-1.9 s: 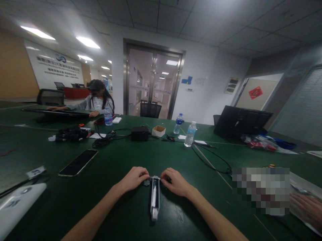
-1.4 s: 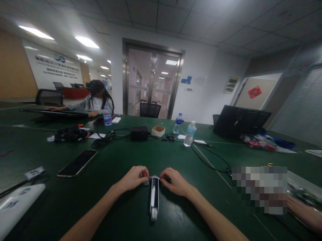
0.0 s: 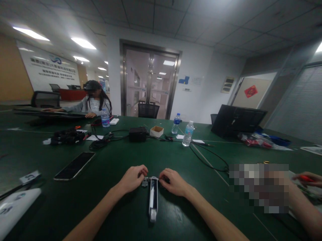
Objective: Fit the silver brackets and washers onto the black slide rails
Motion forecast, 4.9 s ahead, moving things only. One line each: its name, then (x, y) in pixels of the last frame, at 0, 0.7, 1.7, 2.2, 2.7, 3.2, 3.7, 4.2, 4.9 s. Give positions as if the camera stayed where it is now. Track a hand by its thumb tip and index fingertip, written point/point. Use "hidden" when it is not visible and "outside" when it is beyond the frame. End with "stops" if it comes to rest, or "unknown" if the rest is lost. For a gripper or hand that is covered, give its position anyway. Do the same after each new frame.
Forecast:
silver metal bracket: (145, 183) (145, 183) (145, 183) (145, 183) (167, 165) (181, 154) (180, 151) stops

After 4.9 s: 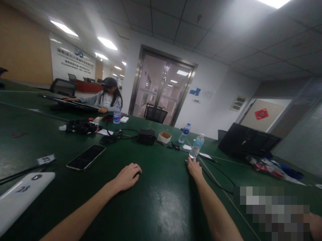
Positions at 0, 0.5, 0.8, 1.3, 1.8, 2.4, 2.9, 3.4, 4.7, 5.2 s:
right hand: (190, 162)/(188, 159) (190, 163)/(193, 157) (190, 163)/(198, 163) (190, 162)/(198, 163) (192, 162)/(199, 163) (192, 162)/(198, 164) (191, 163)/(201, 158) (194, 168)/(197, 168) (194, 166)/(194, 168) (200, 165)/(197, 167)

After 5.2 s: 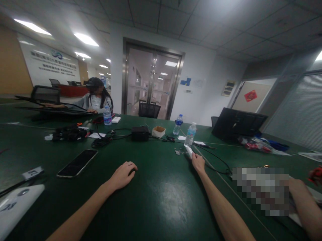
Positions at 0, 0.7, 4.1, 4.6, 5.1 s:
black and silver slide rail: (190, 152) (190, 152) (150, 205) stops
right hand: (194, 153)/(191, 156) (192, 156)/(189, 151) (146, 196)/(144, 184) stops

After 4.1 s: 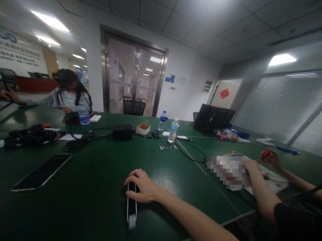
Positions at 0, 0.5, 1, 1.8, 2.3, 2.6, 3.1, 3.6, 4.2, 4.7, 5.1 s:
silver metal bracket: (175, 147) (175, 147) (175, 147) (175, 147) hidden hidden hidden hidden hidden (155, 168) (154, 167)
right hand: (126, 196)/(124, 185) (127, 196)/(125, 186) (127, 196)/(124, 186) (144, 166)/(144, 158) (165, 145)/(172, 145) (166, 144)/(172, 145) (166, 143)/(172, 143) (157, 146)/(159, 144) (148, 168)/(148, 162) (163, 167)/(155, 165) (163, 165)/(160, 166)

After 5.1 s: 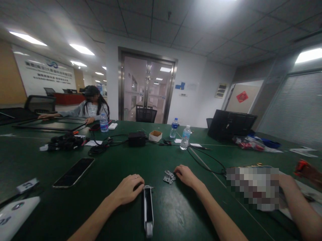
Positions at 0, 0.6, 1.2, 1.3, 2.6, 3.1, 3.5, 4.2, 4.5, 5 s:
left hand: (143, 185)/(144, 186) (134, 184)/(136, 184) (132, 186)/(140, 184) (132, 186)/(140, 183) (143, 190)/(143, 190) stops
right hand: (178, 173)/(174, 173) (177, 170)/(176, 172) (160, 187)/(157, 188) (160, 188)/(156, 188) (158, 189)/(154, 188) (152, 190)/(152, 189) (173, 171)/(170, 170) (163, 178)/(160, 180) (159, 186)/(155, 187) (156, 188)/(155, 187)

